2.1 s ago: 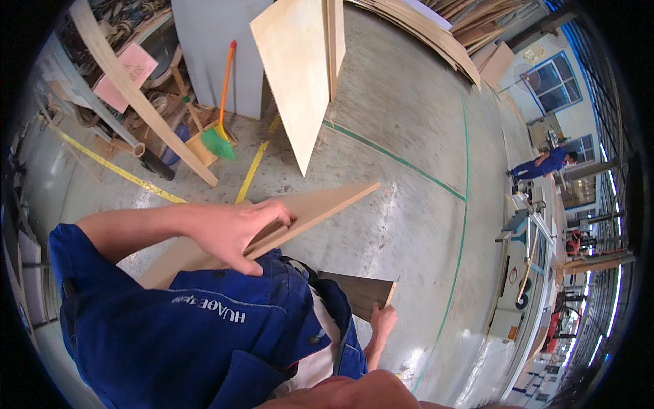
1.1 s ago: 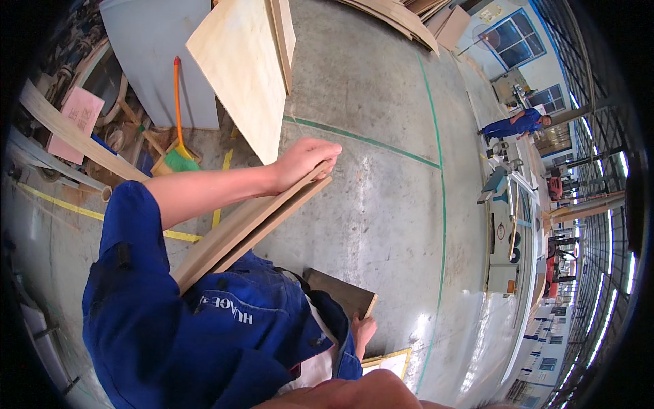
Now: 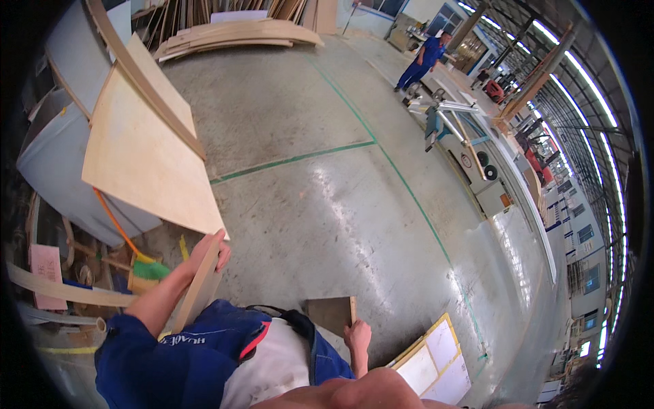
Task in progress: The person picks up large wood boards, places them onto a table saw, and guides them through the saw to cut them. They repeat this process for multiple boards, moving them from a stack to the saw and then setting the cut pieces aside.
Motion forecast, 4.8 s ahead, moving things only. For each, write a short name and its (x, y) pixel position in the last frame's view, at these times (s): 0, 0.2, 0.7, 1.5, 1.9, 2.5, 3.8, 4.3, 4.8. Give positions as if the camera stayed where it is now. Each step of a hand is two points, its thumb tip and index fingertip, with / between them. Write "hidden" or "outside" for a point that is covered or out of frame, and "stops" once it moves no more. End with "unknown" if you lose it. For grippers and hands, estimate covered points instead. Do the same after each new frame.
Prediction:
pair of large tan MDF boards: (201, 286) (212, 282) (270, 228) (344, 140) (374, 124) (393, 100) (420, 91) (384, 66) (399, 59)
dark brown plank: (331, 313) (339, 308) (379, 293) (422, 234) (430, 203) (428, 187) hidden hidden (453, 225)
left hand: (220, 232)/(215, 268) (231, 230)/(226, 265) (300, 182)/(288, 209) (373, 116)/(364, 130) (393, 110)/(387, 120) (417, 100)/(409, 104) (445, 103)/(441, 103) (446, 109)/(449, 109) (451, 104)/(463, 99)
right hand: (346, 326)/(354, 327) (357, 319)/(362, 319) (384, 302)/(392, 307) (422, 242)/(429, 246) (430, 208)/(435, 213) (435, 193)/(438, 202) (443, 204)/(442, 214) (451, 211)/(451, 221) (450, 224)/(455, 230)

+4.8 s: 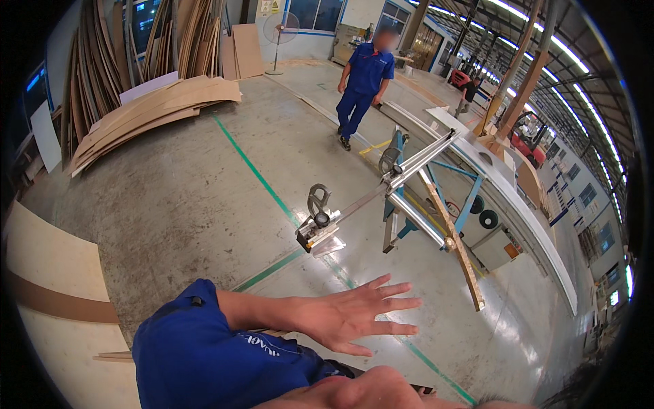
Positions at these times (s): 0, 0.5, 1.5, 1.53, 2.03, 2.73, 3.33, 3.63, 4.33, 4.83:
pair of large tan MDF boards: (123, 357) (119, 355) (260, 328) (261, 327) (258, 324) (248, 295) (285, 328) (342, 349) (465, 344) (513, 338)
dark brown plank: (421, 390) (388, 381) (374, 377) (373, 377) (371, 379) (365, 378) (375, 391) outside outside (507, 383)
left hand: (369, 352)/(414, 329) (365, 346)/(407, 332) (349, 358)/(351, 347) (349, 358)/(351, 347) (346, 355)/(348, 345) (288, 261)/(266, 292) (323, 299)/(299, 318) (390, 329)/(364, 343) (493, 335)/(478, 341) (528, 329)/(517, 335)
right hand: (415, 391)/(424, 393) (420, 383)/(429, 390) (424, 381)/(422, 383) (423, 381)/(421, 383) (420, 379)/(416, 386) (396, 375)/(399, 381) (394, 385)/(396, 388) outside outside outside

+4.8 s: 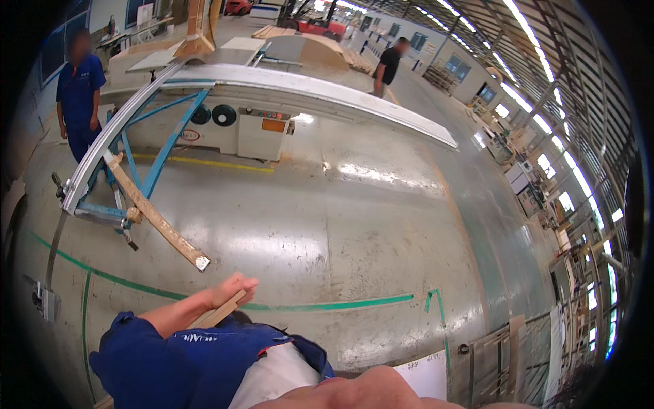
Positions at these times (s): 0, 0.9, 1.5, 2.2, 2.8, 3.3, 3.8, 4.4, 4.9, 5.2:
pair of large tan MDF boards: (207, 320) (331, 186) (367, 152) (369, 121) (377, 119) (367, 124) (367, 127) (358, 127) (349, 123) (343, 124)
dark brown plank: (344, 327) (439, 162) (443, 132) (420, 122) (412, 118) stops
left hand: (254, 281)/(235, 302) (344, 165)/(335, 180) (369, 137)/(366, 150) (369, 110)/(368, 119) (377, 102)/(374, 109) (370, 99)/(371, 110) (334, 120)/(323, 127) (338, 167)/(330, 169) (332, 153)/(327, 156) (322, 155)/(317, 162)
right hand: (360, 374)/(366, 376) (473, 183)/(473, 184) (456, 155)/(454, 157) (411, 142)/(407, 141) (402, 140)/(397, 138) (382, 105)/(374, 102) (371, 96)/(367, 92) (370, 95)/(365, 97) (362, 94)/(359, 96) (359, 91)/(356, 93)

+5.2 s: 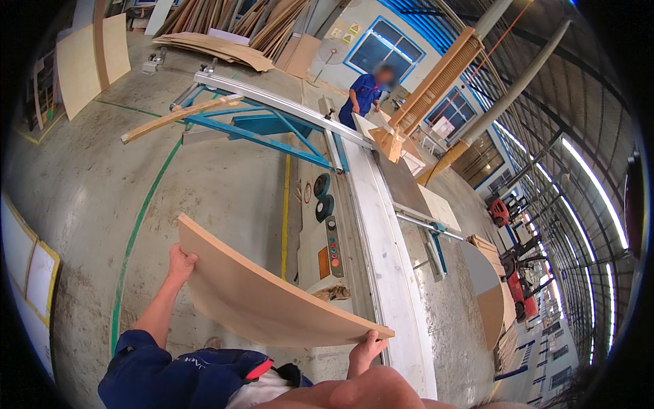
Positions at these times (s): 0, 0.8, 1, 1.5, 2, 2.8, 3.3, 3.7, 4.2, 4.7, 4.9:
pair of large tan MDF boards: (268, 302) (407, 302) (481, 289) (435, 321) (384, 293) (384, 258) (385, 276) (386, 280) (396, 289) (392, 288) (403, 280)
saw's sliding table with blue outrigger: (386, 245) (386, 245) (386, 245) (386, 245) (386, 245) (396, 357) (380, 347) (375, 355) (399, 382) (399, 332) (399, 332)

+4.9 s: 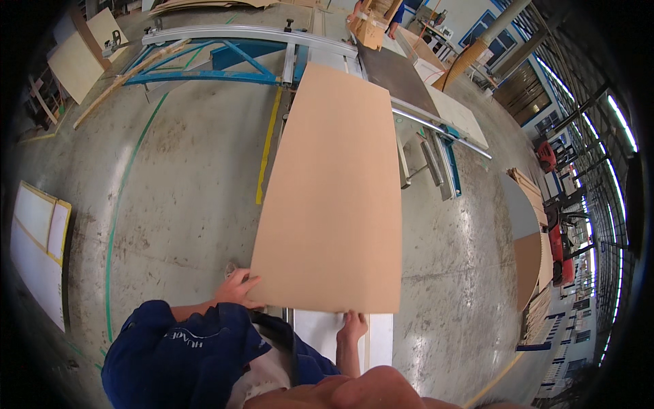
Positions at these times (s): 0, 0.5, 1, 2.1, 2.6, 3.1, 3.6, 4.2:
pair of large tan MDF boards: (335, 174) (360, 134) (375, 134) (375, 134) (374, 136) (369, 118) (360, 94) (354, 77)
saw's sliding table with blue outrigger: (325, 327) (325, 327) (325, 327) (322, 250) (319, 250) (321, 227) (324, 194) (325, 158)
left hand: (262, 300)/(260, 278) (316, 238)/(314, 212) (335, 233)/(333, 208) (300, 192)/(281, 196) (297, 184)/(279, 192) (299, 159)/(283, 169) (303, 134)/(289, 142) (307, 105)/(294, 112)
right hand: (351, 307)/(354, 304) (367, 238)/(371, 236) (380, 230)/(386, 226) (324, 231)/(329, 205) (322, 227)/(323, 199) (323, 197)/(324, 172) (325, 163)/(325, 142) (326, 128)/(326, 111)

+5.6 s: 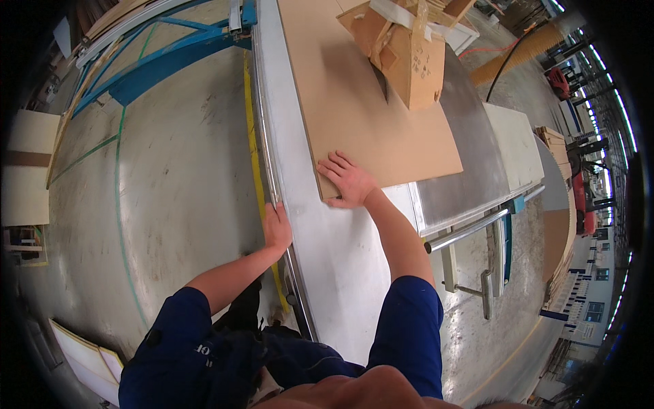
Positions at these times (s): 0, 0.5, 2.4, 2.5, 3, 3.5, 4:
pair of large tan MDF boards: (353, 87) (342, 50) hidden hidden hidden hidden hidden
saw's sliding table with blue outrigger: (342, 235) (335, 188) (95, 33) stops
left hand: (279, 203)/(278, 211) (274, 157)/(272, 168) (110, 248)/(113, 251) (115, 261)/(117, 264) (106, 232)/(109, 234) (55, 172)/(57, 172) (62, 168)/(64, 170)
right hand: (328, 199)/(321, 166) (321, 151)/(312, 120) (122, 159)/(125, 159) (118, 157)/(121, 158) (74, 125)/(75, 122) (80, 125)/(82, 125) (81, 103)/(83, 104)

